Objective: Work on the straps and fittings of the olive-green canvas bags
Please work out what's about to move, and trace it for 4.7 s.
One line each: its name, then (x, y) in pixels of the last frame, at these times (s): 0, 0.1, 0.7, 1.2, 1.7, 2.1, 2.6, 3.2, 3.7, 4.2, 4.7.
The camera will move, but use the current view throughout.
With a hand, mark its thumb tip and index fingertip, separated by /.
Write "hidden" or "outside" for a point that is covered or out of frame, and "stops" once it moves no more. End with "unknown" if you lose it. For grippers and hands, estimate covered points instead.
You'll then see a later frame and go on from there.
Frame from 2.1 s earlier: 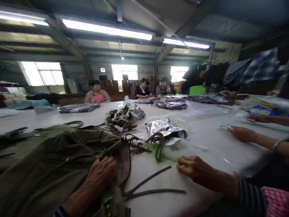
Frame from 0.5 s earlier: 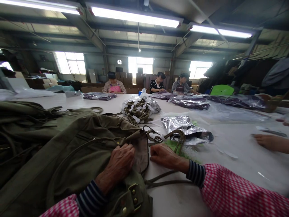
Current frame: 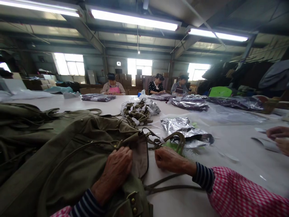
right hand: (161, 163)/(162, 164) (163, 160)/(163, 161) (153, 139)/(149, 132) (156, 159)/(152, 160) (151, 167)/(143, 156) (148, 163)/(143, 160) (150, 168)/(144, 161) (140, 164)/(138, 160) (139, 164)/(135, 159) (143, 164)/(135, 157) (141, 162)/(139, 157)

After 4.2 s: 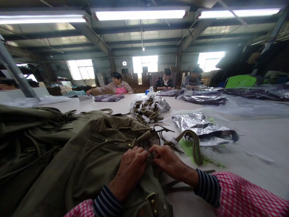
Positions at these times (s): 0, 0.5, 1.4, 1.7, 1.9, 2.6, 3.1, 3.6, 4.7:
olive-green canvas bag: (108, 162) (108, 160) (106, 162) (107, 162) (106, 162) (106, 163) (107, 160) (105, 169) (110, 164)
left hand: (144, 160)/(145, 163) (143, 159)/(145, 163) (141, 156)/(141, 159) (141, 155)/(141, 159) (140, 154)/(140, 158) (142, 156)/(141, 160) (138, 159)/(142, 152) (138, 158)/(143, 157) (147, 145)/(143, 148)
right hand: (157, 162)/(148, 155) (155, 160)/(153, 155) (158, 165)/(155, 163) (158, 166)/(154, 164) (157, 166)/(153, 164) (153, 165)/(151, 161) (149, 164)/(143, 158) (149, 163)/(142, 159) (156, 160)/(148, 161)

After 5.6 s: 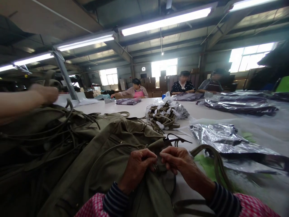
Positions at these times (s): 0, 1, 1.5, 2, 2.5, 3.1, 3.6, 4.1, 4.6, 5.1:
olive-green canvas bag: (120, 168) (123, 163) (124, 160) (127, 160) (129, 161) stops
folded olive strap with white wrap: (204, 152) (205, 152) (208, 153) (212, 160) (205, 155) (196, 152) (197, 156) (196, 158) (195, 158) (193, 158)
left hand: (158, 158)/(158, 160) (157, 163)/(159, 167) (158, 164)/(158, 168) (160, 163)/(162, 161) (187, 160)/(188, 151) (192, 161)/(194, 163) (195, 160)/(196, 164) (194, 158)/(191, 164) (193, 157)/(188, 164) (195, 156)/(192, 163)
right hand: (161, 154)/(162, 160) (159, 160)/(161, 164) (157, 161)/(163, 164) (198, 152)/(195, 152) (219, 167)/(220, 174) (207, 151)/(200, 152) (204, 155)/(204, 158) (206, 158)/(207, 161) (197, 158)/(202, 160) (195, 158)/(199, 160)

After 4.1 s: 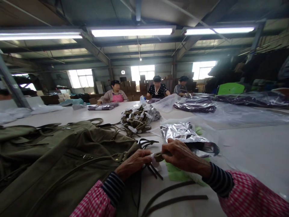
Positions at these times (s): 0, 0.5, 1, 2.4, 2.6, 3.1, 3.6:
folded olive strap with white wrap: (158, 157) (157, 157) (155, 157) (153, 156) (150, 151) (145, 146) (146, 145)
left hand: (155, 158)/(154, 164) (154, 157)/(151, 164) (155, 155)/(154, 163) (152, 164)/(154, 159) (151, 159)/(151, 156) (151, 157)/(150, 152) (144, 154)/(144, 153)
right hand: (165, 156)/(166, 158) (159, 156)/(163, 158) (157, 157)/(161, 158) (152, 160)/(150, 156) (151, 160)/(149, 146) (150, 154)/(154, 162) (147, 158)/(155, 167)

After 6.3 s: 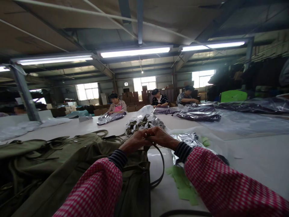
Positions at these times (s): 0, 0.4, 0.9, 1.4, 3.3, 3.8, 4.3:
olive-green canvas bag: (102, 178) (102, 179) (103, 177) (99, 195) hidden hidden hidden
left hand: (152, 145)/(150, 136) (147, 133)/(143, 140) (134, 134)/(131, 135) (132, 133)/(130, 137) unknown
right hand: (149, 140)/(147, 140) (148, 143)/(148, 143) (155, 170)/(154, 175) outside unknown

